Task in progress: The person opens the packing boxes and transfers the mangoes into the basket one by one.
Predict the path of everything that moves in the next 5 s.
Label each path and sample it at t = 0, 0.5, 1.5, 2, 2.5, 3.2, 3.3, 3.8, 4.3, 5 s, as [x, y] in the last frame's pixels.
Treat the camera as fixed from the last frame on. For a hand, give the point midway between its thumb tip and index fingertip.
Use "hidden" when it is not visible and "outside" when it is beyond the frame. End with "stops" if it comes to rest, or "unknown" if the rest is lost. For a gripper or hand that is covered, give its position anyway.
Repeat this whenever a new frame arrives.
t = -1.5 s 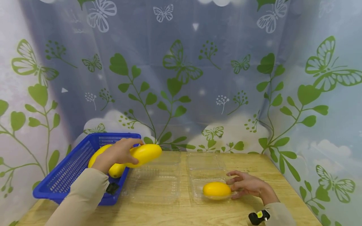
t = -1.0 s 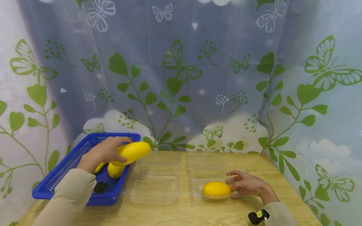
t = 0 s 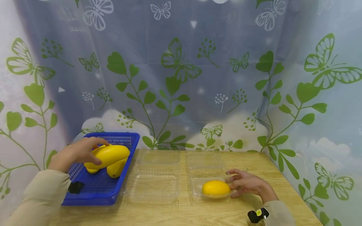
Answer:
large yellow mango: [108, 156] [97, 160] [84, 167] [83, 171] [84, 173] [84, 173] [84, 173] [86, 174] [87, 175] [95, 181]
left hand: [110, 153] [98, 156] [88, 161] [88, 165] [88, 166] [87, 166] [87, 167] [88, 167] [88, 166] [97, 159]

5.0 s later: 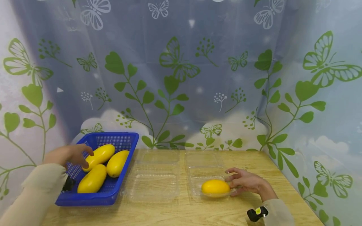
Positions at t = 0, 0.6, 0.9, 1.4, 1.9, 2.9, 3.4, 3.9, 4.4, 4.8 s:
left hand: [96, 159] [111, 155] [121, 155] [133, 155] [143, 156] [167, 158] [179, 160] [190, 165] [199, 169] [203, 172]

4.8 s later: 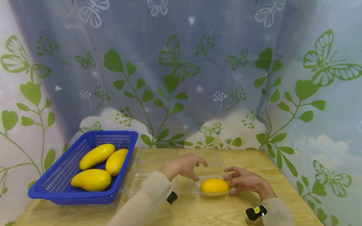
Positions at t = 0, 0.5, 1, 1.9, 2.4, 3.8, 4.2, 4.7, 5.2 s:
small orange-yellow mango: [215, 186] [215, 186] [215, 186] [214, 186] [215, 185] [210, 182] [207, 179] [202, 175] [195, 170]
left hand: [203, 171] [205, 171] [211, 175] [217, 179] [215, 182] [210, 178] [208, 175] [202, 172] [195, 168]

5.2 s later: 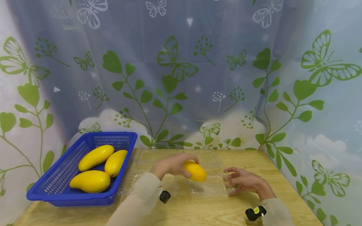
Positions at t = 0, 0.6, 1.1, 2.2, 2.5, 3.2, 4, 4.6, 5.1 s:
small orange-yellow mango: [194, 171] [184, 163] [174, 158] [147, 150] [139, 150] [127, 149] [110, 151] [101, 155] [96, 156]
left hand: [194, 168] [185, 160] [176, 155] [151, 148] [144, 147] [132, 146] [116, 149] [109, 151] [103, 153]

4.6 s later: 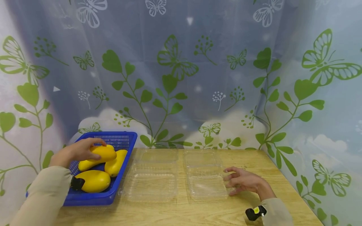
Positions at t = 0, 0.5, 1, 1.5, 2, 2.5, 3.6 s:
small orange-yellow mango: [101, 154] [96, 156] [93, 158] [90, 161] [89, 165] [90, 170] [90, 170]
left hand: [108, 151] [103, 153] [100, 154] [98, 156] [99, 159] [97, 163] [105, 154]

